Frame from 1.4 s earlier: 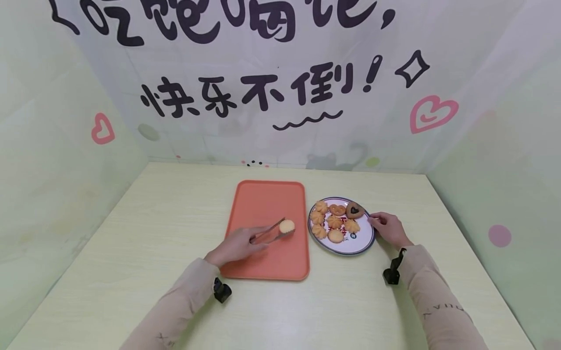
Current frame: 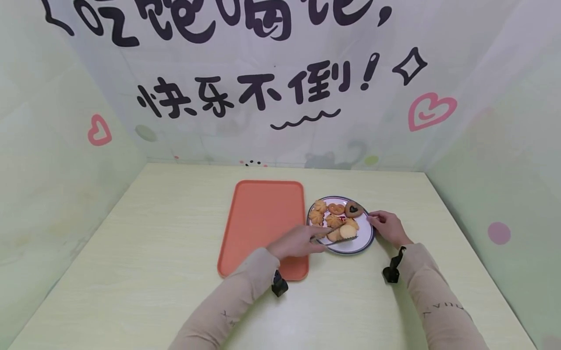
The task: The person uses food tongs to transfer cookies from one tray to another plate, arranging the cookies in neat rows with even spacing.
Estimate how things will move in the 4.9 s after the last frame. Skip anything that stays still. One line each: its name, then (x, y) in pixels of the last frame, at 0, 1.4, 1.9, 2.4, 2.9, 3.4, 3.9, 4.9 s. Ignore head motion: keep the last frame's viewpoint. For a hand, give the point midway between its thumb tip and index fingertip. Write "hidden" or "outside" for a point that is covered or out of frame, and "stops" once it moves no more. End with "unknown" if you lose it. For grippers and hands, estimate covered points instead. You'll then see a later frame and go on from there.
metal food tongs: (332, 237) (338, 242) (338, 243) (340, 243) (338, 237) (307, 217) (264, 205) (204, 213)
left hand: (333, 241) (340, 247) (341, 247) (341, 246) (339, 240) (314, 221) (266, 208) (202, 215)

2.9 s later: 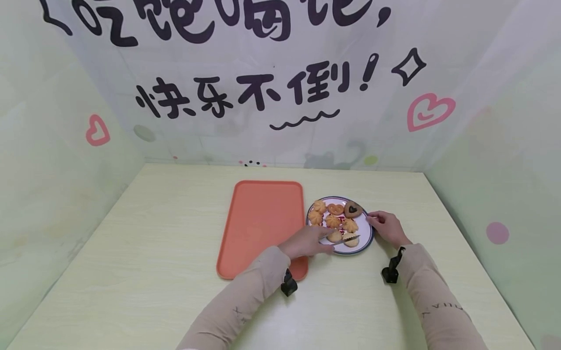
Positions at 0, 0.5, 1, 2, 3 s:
metal food tongs: (337, 237) (307, 218) (263, 206) (204, 214) (204, 216)
left hand: (338, 241) (313, 221) (265, 209) (202, 215) (202, 217)

